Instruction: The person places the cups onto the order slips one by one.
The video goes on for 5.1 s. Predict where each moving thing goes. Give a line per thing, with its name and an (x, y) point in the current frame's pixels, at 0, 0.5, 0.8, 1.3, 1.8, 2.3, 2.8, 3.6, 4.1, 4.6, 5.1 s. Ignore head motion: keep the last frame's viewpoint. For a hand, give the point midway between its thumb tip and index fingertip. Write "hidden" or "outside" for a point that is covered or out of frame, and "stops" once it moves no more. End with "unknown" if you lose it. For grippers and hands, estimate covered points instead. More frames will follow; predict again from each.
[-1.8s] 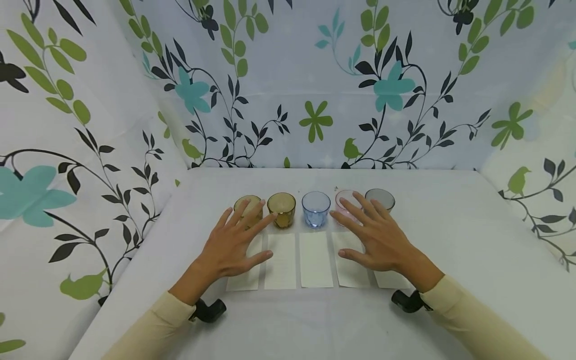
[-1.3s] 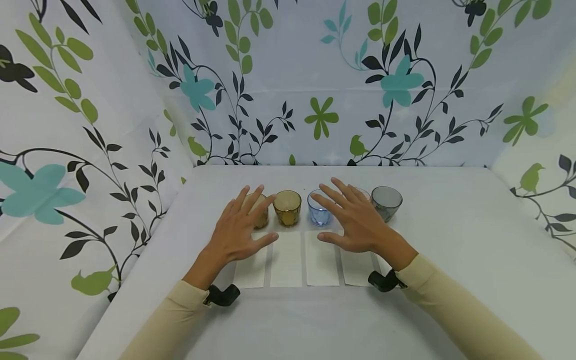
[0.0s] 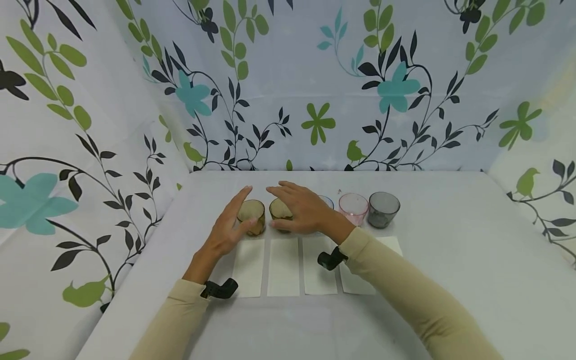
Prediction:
amber glass cup: (252, 217) (252, 217) (252, 217) (250, 217) (250, 216) (250, 210) (251, 207) (245, 225) (244, 234) (246, 239) (246, 240)
left hand: (249, 202) (239, 197) (234, 195) (231, 195) (231, 196) (228, 195) (222, 195) (219, 206) (223, 216) (226, 220) (227, 222)
right hand: (264, 206) (253, 207) (248, 209) (247, 210) (246, 212) (245, 206) (245, 202) (240, 220) (239, 229) (240, 234) (242, 235)

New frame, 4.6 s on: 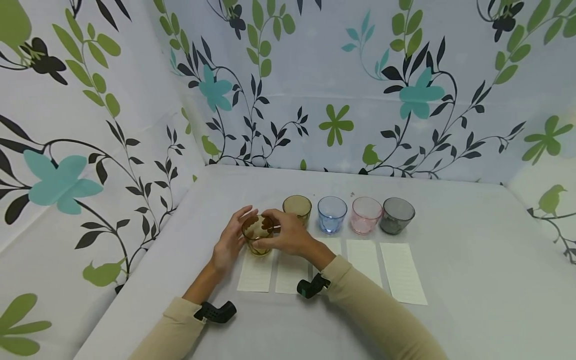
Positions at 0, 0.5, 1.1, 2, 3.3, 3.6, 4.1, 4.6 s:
left hand: (241, 214) (241, 215) (246, 219) (261, 223) stops
right hand: (253, 229) (254, 230) (260, 217) (282, 200) (287, 198) stops

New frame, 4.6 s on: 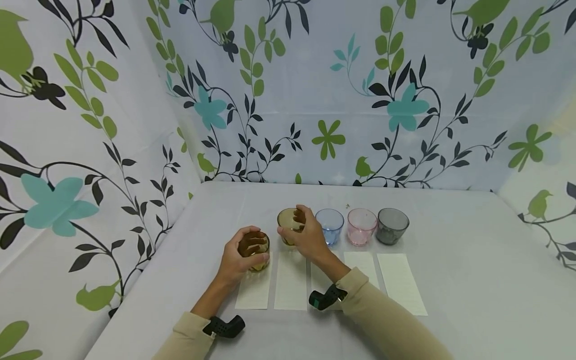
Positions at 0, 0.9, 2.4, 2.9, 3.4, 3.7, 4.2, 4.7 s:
amber glass cup: (292, 226) (291, 237) (291, 250) stops
right hand: (283, 216) (282, 227) (281, 241) (281, 242) (289, 234) (301, 225) (314, 217) (319, 211)

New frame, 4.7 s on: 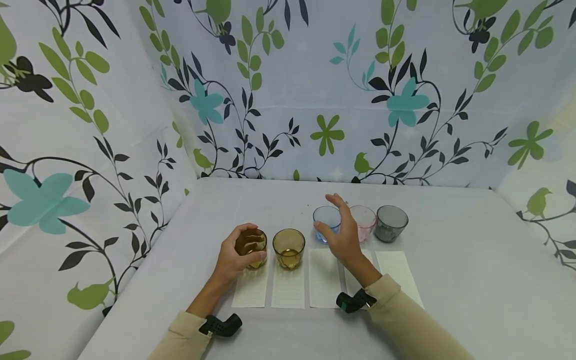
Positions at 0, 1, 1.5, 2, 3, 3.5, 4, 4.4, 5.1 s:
blue glass cup: (327, 223) (324, 223) (322, 222) (323, 222) (323, 222) (322, 223) (324, 223) (326, 226) (326, 240)
right hand: (317, 208) (312, 205) (311, 207) (314, 209) (316, 210) (314, 210) (315, 209) (317, 213) (317, 226)

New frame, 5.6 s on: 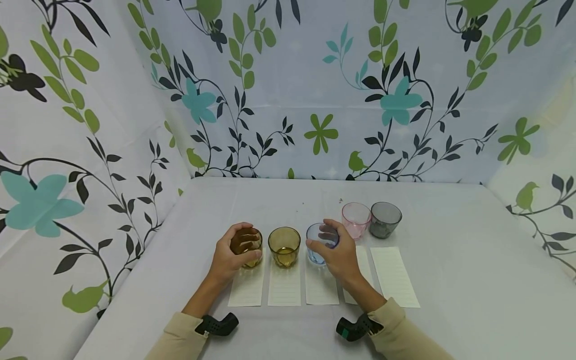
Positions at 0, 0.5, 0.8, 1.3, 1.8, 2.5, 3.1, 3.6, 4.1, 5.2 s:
right hand: (311, 229) (309, 234) (308, 235) (316, 226) (327, 216) (342, 209) (341, 209) (341, 207) (344, 209) (349, 212)

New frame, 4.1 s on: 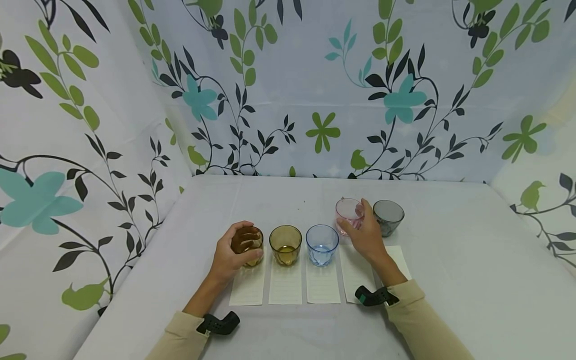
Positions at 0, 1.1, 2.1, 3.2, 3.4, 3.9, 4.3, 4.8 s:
pink glass cup: (348, 215) (356, 217) (359, 237) (360, 242) stops
right hand: (346, 208) (351, 211) (353, 232) (353, 239) (352, 240) (356, 236) (367, 227) (382, 213)

